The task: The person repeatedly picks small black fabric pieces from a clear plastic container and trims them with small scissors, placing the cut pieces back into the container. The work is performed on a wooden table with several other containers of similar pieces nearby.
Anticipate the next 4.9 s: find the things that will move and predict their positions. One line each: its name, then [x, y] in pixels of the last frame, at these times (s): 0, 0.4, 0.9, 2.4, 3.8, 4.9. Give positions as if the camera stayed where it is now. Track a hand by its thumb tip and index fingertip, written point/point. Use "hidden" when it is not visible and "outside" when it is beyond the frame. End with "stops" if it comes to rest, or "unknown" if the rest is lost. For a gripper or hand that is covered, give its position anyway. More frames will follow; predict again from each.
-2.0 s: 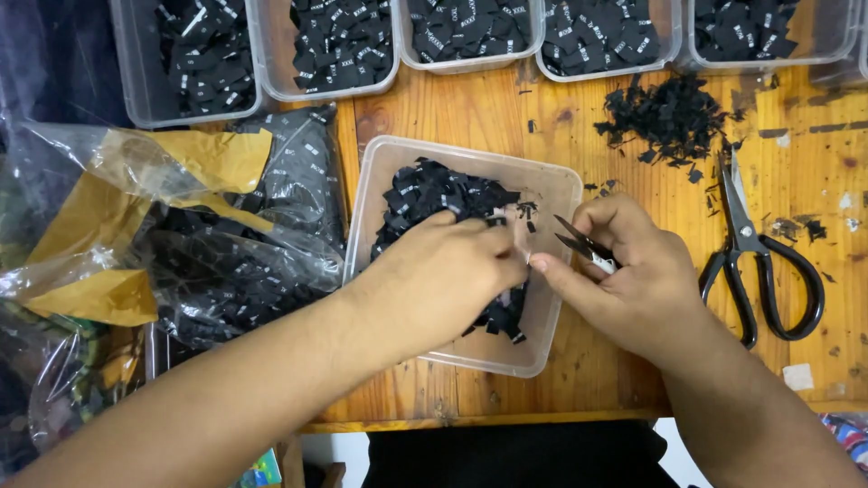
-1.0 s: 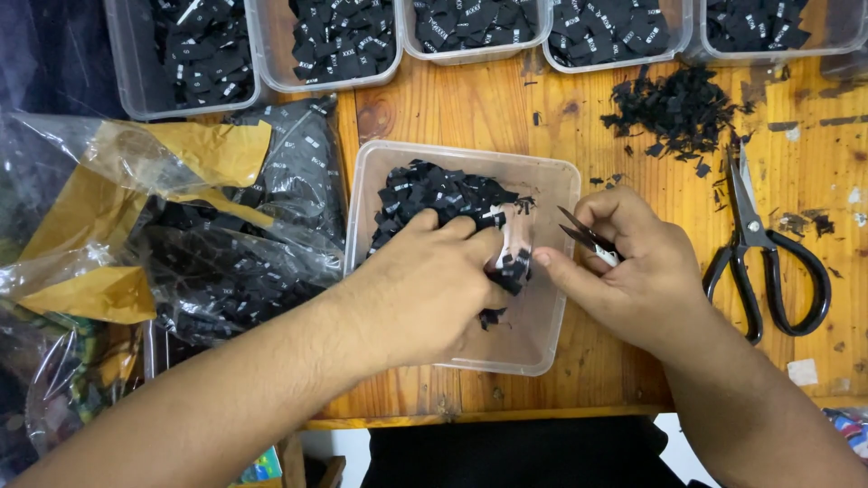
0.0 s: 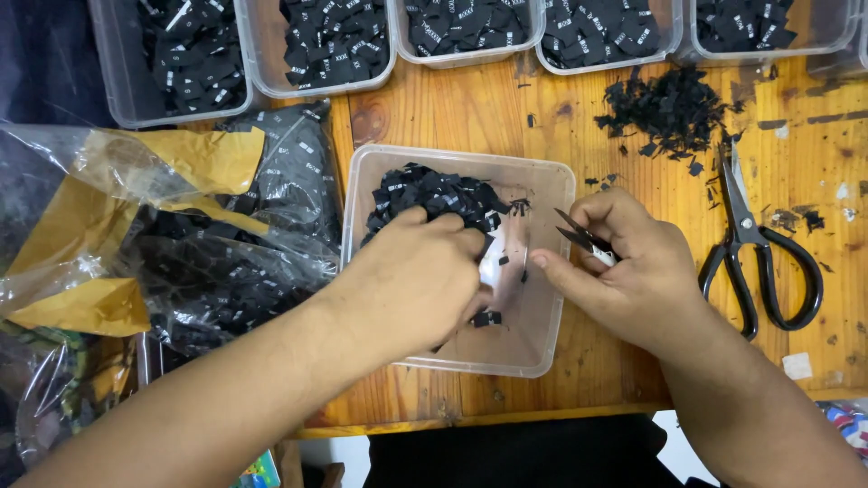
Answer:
small black thread snips: [589, 240] [591, 240] [584, 239] [825, 156] [747, 172] [619, 249]
left hand: [484, 303]/[456, 297] [470, 257]/[490, 232] [503, 226]/[499, 248] [528, 182]/[514, 192] [567, 153]/[602, 146] [528, 259]/[532, 250]
right hand: [540, 260]/[576, 234] [543, 257]/[578, 234] [538, 254]/[569, 230] [804, 158]/[770, 134] [688, 173]/[719, 136] [568, 270]/[555, 244]

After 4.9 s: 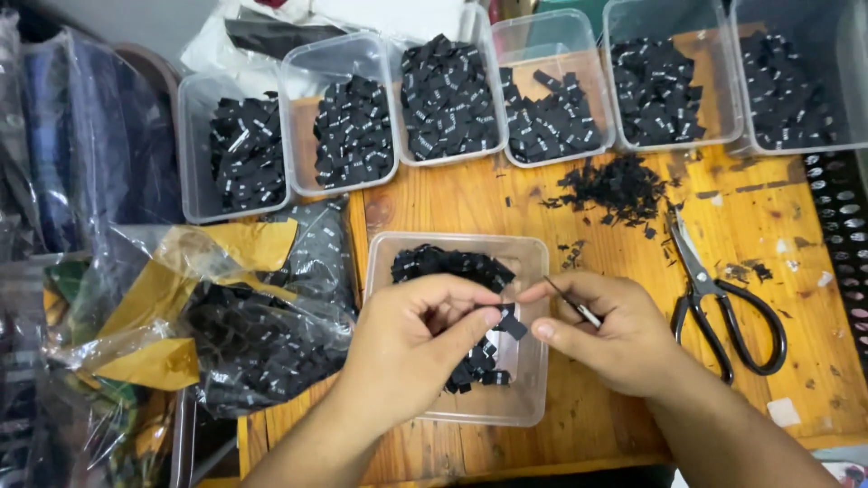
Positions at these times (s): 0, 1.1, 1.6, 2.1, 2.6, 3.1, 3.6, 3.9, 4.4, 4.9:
small black thread snips: [578, 305] [606, 288] [600, 306] [586, 288] [568, 340] [571, 342] [570, 341] [576, 341] [585, 340] [635, 314]
small black fabric label: [510, 321] [556, 296] [530, 321] [524, 305] [547, 324] [555, 326] [557, 326] [565, 326] [579, 328] [568, 327]
left hand: [497, 314]/[500, 307] [558, 315]/[553, 307] [524, 329]/[514, 331] [523, 313]/[528, 300] [543, 333]/[546, 324] [547, 335]/[552, 326] [552, 335]/[555, 327] [561, 334]/[567, 328] [576, 336]/[579, 333] [574, 340]/[573, 292]
right hand: [539, 324]/[527, 303] [564, 302]/[558, 305] [552, 321]/[543, 302] [600, 311]/[549, 288] [572, 363]/[550, 353] [574, 357]/[547, 357] [572, 357]/[553, 361] [581, 357]/[561, 364] [588, 355]/[566, 362] [616, 335]/[587, 320]

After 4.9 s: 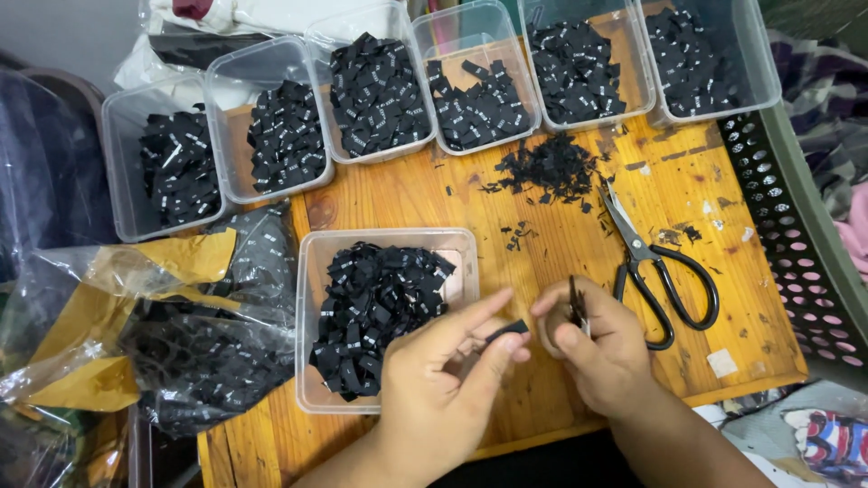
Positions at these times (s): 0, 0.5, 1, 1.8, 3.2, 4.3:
small black thread snips: [578, 308] [588, 307] [574, 325] [580, 323] [519, 342] [521, 341]
small black fabric label: [509, 329] [522, 336] [500, 347] [518, 335] [497, 338] [502, 338]
left hand: [516, 341]/[510, 293] [525, 353]/[515, 293] [497, 360]/[496, 288] [515, 344]/[516, 327] [496, 340]/[497, 336] [502, 341]/[500, 338]
right hand: [559, 330]/[535, 317] [545, 323]/[543, 328] [535, 345]/[526, 322] [532, 341]/[530, 334] [524, 358]/[512, 359] [522, 351]/[515, 361]

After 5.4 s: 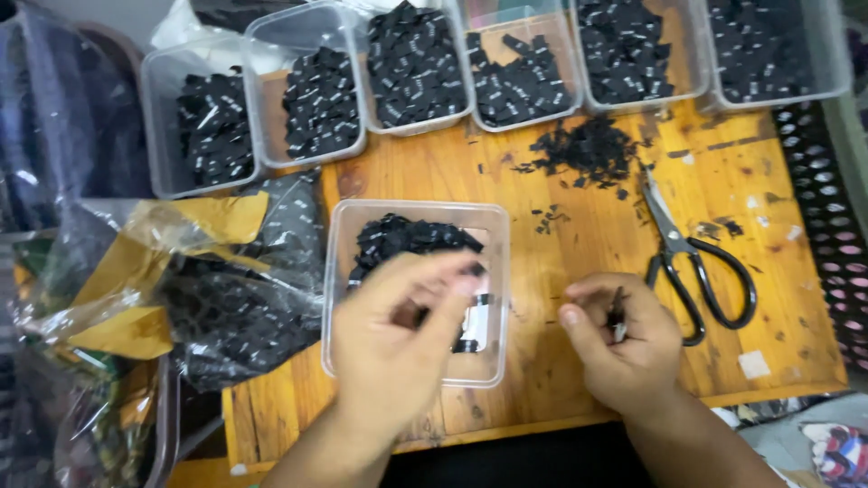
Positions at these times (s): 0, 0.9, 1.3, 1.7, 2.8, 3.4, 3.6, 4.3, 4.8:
small black thread snips: [617, 316] [627, 314] [621, 311] [616, 307] [625, 309] [597, 305] [541, 292] [509, 271] [532, 268]
small black fabric label: hidden hidden hidden hidden hidden hidden [435, 301] [450, 301] [474, 291]
left hand: [474, 286]/[474, 257] [390, 285]/[410, 276] [398, 290]/[415, 284] [405, 298]/[408, 283] [417, 327]/[416, 316] [428, 315]/[430, 310] [424, 303]/[426, 294] [433, 316]/[428, 287] [425, 314]/[430, 273]
right hand: [570, 306]/[574, 295] [581, 299]/[586, 288] [578, 295]/[582, 287] [574, 295]/[580, 284] [582, 293]/[587, 287] [554, 305]/[551, 284] [499, 312]/[484, 267] [470, 299]/[478, 300] [492, 289]/[498, 287]

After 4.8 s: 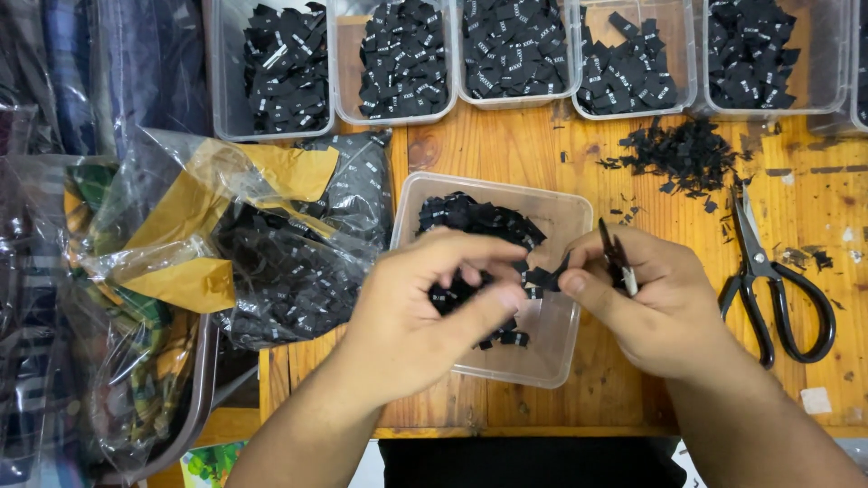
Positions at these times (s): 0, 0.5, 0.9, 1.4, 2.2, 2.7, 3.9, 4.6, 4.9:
small black thread snips: [617, 260] [618, 263] [638, 255] [598, 282] [647, 238] [654, 255] [638, 280] [616, 288] [613, 288]
small black fabric label: [545, 277] [544, 280] [573, 270] [541, 291] [569, 266] [583, 267] [569, 286] [578, 284] [583, 283]
left hand: [516, 295]/[525, 251] [527, 299]/[524, 296] [500, 294]/[518, 277] [537, 301]/[558, 273] [564, 269]/[586, 241] [573, 276]/[564, 244] [575, 297]/[553, 223] [569, 288]/[535, 211] [574, 291]/[545, 215]
right hand: [567, 277]/[572, 275] [562, 280]/[568, 286] [585, 278]/[586, 280] [551, 305]/[549, 292] [612, 251]/[595, 244] [599, 274]/[608, 279] [634, 295]/[605, 270] [610, 305]/[585, 289] [608, 306]/[583, 290]

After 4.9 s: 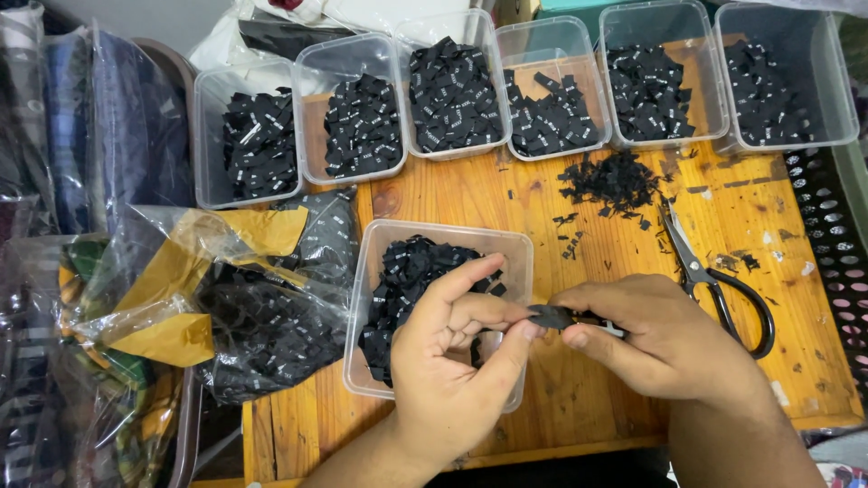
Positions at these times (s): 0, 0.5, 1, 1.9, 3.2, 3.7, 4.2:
small black thread snips: [574, 319] [573, 319] [576, 321] [616, 352] [632, 348] [617, 342] [603, 353]
small black fabric label: [537, 317] [539, 316] [543, 319] [574, 342] [571, 342] [553, 331] [555, 327]
left hand: [531, 325]/[497, 261] [533, 327]/[499, 261] [535, 333]/[505, 272] [563, 349]/[560, 347] [574, 353]/[573, 338] [557, 348]/[552, 332] [555, 342]/[554, 323]
right hand: [569, 336]/[550, 323] [570, 336]/[553, 326] [574, 338]/[555, 331] [610, 363]/[594, 352] [588, 354]/[579, 347] [631, 370]/[610, 334] [602, 369]/[589, 334]

